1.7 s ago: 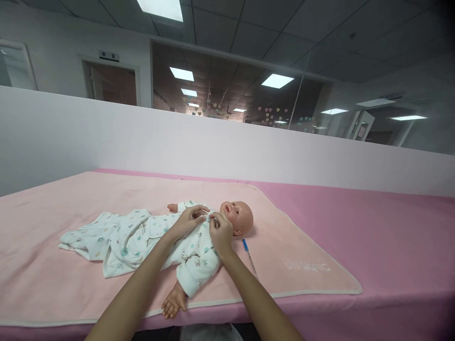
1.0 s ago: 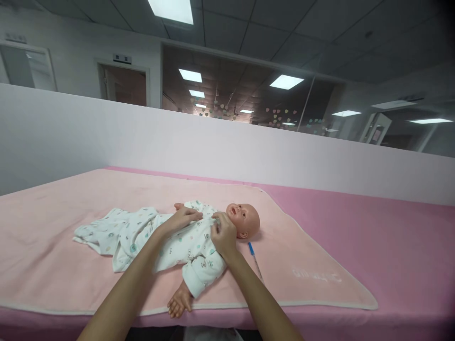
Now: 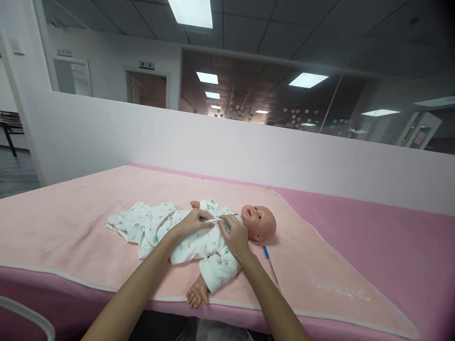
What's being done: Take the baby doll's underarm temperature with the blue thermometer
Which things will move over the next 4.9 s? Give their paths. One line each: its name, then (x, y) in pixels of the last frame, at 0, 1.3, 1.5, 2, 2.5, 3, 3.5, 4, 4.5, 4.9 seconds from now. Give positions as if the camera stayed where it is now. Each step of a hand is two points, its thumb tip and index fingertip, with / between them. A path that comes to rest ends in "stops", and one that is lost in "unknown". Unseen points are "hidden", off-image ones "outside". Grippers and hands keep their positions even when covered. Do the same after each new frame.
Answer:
blue-tipped thermometer: (272, 266) (272, 266) (272, 266) (272, 266) (272, 266) (272, 266) (272, 266) (234, 213) (215, 199) (227, 199)
left hand: (214, 225)/(217, 225) (209, 220)/(213, 220) (200, 228)/(204, 225) (194, 231)/(197, 226) (194, 228)/(196, 229) (197, 228)/(199, 227) (201, 209)/(203, 210) (220, 211)/(226, 204) (198, 194)/(205, 193) (207, 202)/(212, 200)
right hand: (221, 221)/(219, 220) (219, 223)/(217, 221) (208, 226)/(204, 223) (203, 223)/(202, 224) (203, 223)/(202, 224) (204, 223)/(202, 222) (272, 276)/(279, 277) (248, 219)/(244, 222) (229, 202)/(228, 204) (225, 187)/(215, 196)

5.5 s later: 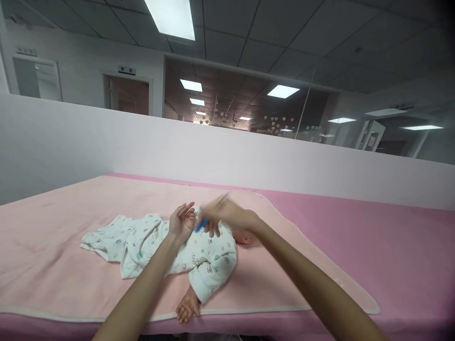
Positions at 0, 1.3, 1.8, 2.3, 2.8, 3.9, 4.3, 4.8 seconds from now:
blue-tipped thermometer: (212, 212) hidden (258, 271) stops
left hand: (188, 206)/(193, 203) (219, 229)/(224, 230) (216, 224)/(219, 225) (216, 225)/(219, 224) (218, 224)/(222, 221) (216, 226)/(221, 222) stops
right hand: (222, 184)/(223, 182) (246, 250)/(233, 246) (222, 225)/(213, 217) (221, 228)/(215, 218) (224, 226)/(216, 220) stops

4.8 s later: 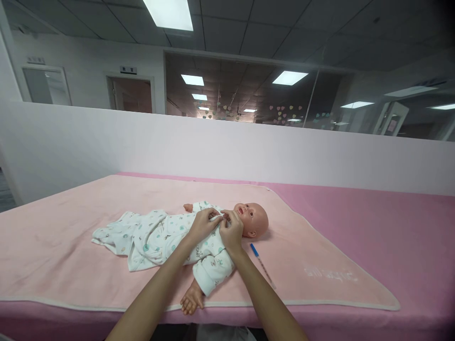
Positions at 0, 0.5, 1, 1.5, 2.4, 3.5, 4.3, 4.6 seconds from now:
left hand: (221, 217)/(221, 218) (208, 214)/(204, 224) (207, 220)/(208, 222) (205, 223)/(209, 225) (185, 229)/(185, 234) (187, 233)/(189, 232) (218, 200)/(220, 205) (225, 221)/(223, 216)
right hand: (227, 220)/(221, 214) (229, 220)/(221, 213) (228, 220)/(220, 216) (228, 220)/(219, 217) (229, 219)/(221, 217) (229, 219)/(220, 217) (263, 250)/(268, 240) (276, 281)/(277, 281)

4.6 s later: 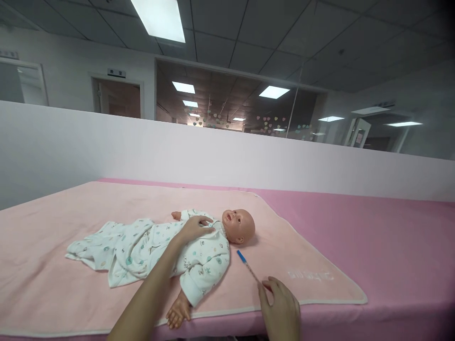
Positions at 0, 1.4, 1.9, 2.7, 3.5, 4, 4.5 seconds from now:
left hand: (213, 228)/(212, 223) (193, 218)/(197, 213) (191, 221)/(189, 222) stops
right hand: (261, 285)/(263, 285) (211, 219)/(207, 221) (214, 233)/(209, 234) (249, 212)/(245, 215) (246, 213)/(241, 212) stops

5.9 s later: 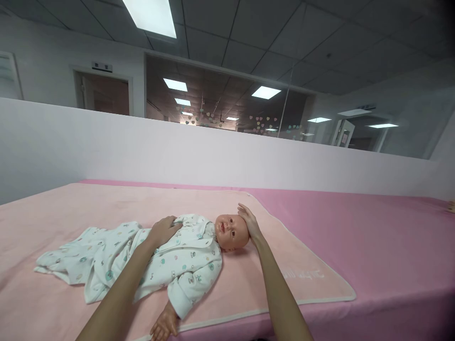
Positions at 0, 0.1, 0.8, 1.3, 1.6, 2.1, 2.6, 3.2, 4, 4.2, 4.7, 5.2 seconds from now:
right hand: (239, 211)/(238, 203) (239, 211)/(239, 202) (235, 212)/(234, 205) (235, 213)/(232, 210) (235, 214)/(231, 214) (235, 214)/(231, 215) (235, 213)/(232, 209) (235, 214)/(231, 215) (236, 213)/(234, 204) (235, 213)/(232, 210) (236, 212)/(235, 205) (236, 209)/(234, 203)

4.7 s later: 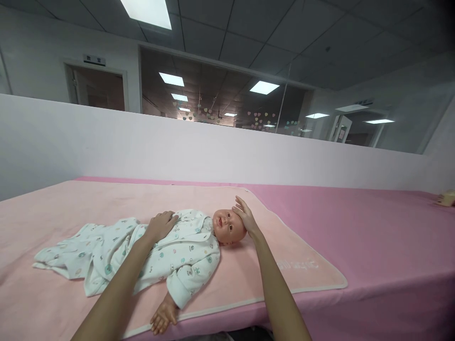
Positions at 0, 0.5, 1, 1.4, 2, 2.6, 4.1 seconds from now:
blue-tipped thermometer: hidden hidden hidden hidden (205, 209) (222, 176) (238, 261)
left hand: (177, 216)/(176, 217) (174, 214)/(172, 213) (198, 224)/(199, 223) (188, 208)/(186, 219) (193, 213)/(194, 219) (176, 202)/(187, 203) (201, 224)/(202, 226)
right hand: (234, 207)/(233, 200) (234, 204)/(232, 199) (234, 209)/(231, 206) (199, 222)/(191, 223) (215, 198)/(210, 205) (208, 173)/(206, 191) (238, 260)/(229, 264)

